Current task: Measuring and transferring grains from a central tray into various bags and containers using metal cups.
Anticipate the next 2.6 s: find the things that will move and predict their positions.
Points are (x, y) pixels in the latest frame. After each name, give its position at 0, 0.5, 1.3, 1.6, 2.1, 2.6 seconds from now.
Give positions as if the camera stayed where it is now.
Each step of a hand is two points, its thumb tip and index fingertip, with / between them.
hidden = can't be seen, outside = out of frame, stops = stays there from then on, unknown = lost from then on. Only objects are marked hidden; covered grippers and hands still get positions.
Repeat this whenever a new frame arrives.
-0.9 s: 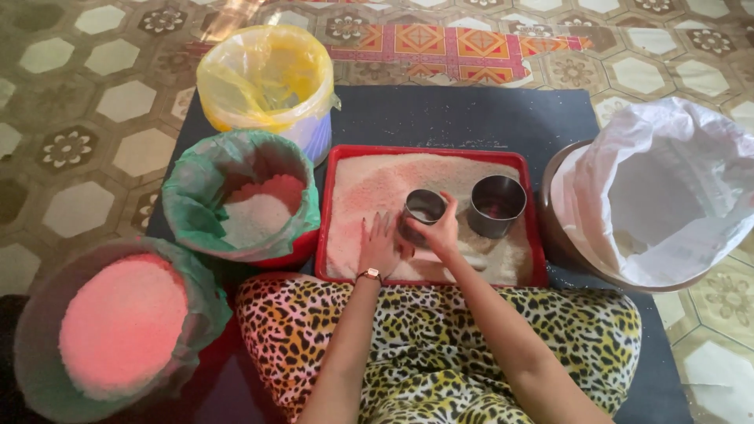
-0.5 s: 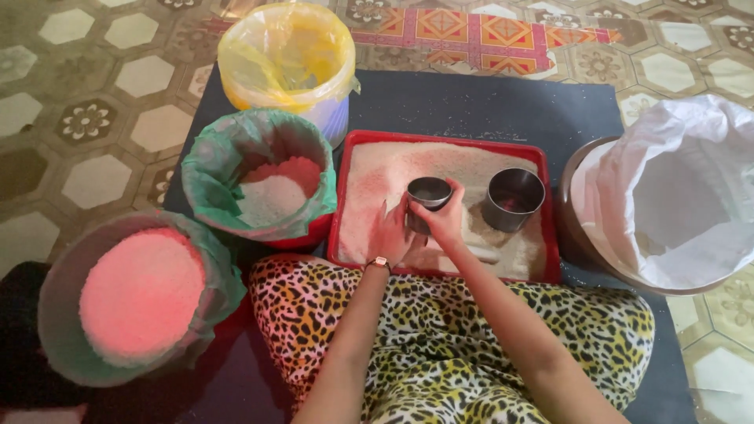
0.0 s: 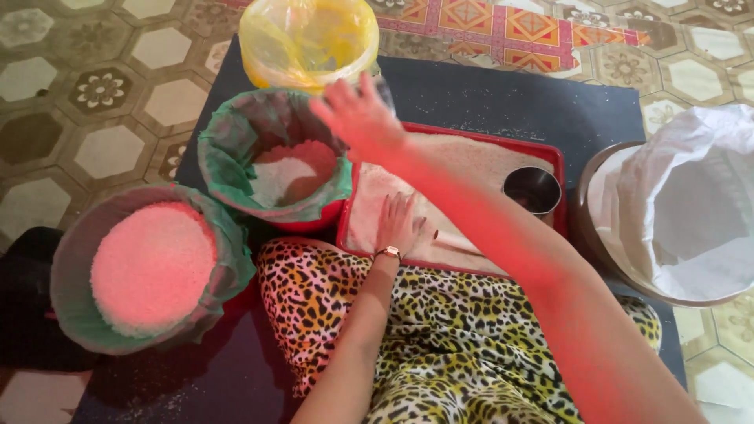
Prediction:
small steel cup: (379, 97) (347, 112) (449, 190) (432, 195) (446, 198) (441, 193)
large steel cup: (531, 196) (531, 196) (531, 196) (531, 196) (533, 183) (497, 174)
left hand: (423, 219)/(413, 192) (424, 221)/(416, 203) (423, 211)/(420, 189) (409, 206)/(412, 181) (415, 192)/(411, 195) (433, 202)/(427, 195)
right hand: (338, 137)/(324, 97) (317, 135)/(304, 135) (433, 206)/(457, 188) (428, 214)/(435, 182) (519, 178)/(542, 167) (495, 186)/(524, 171)

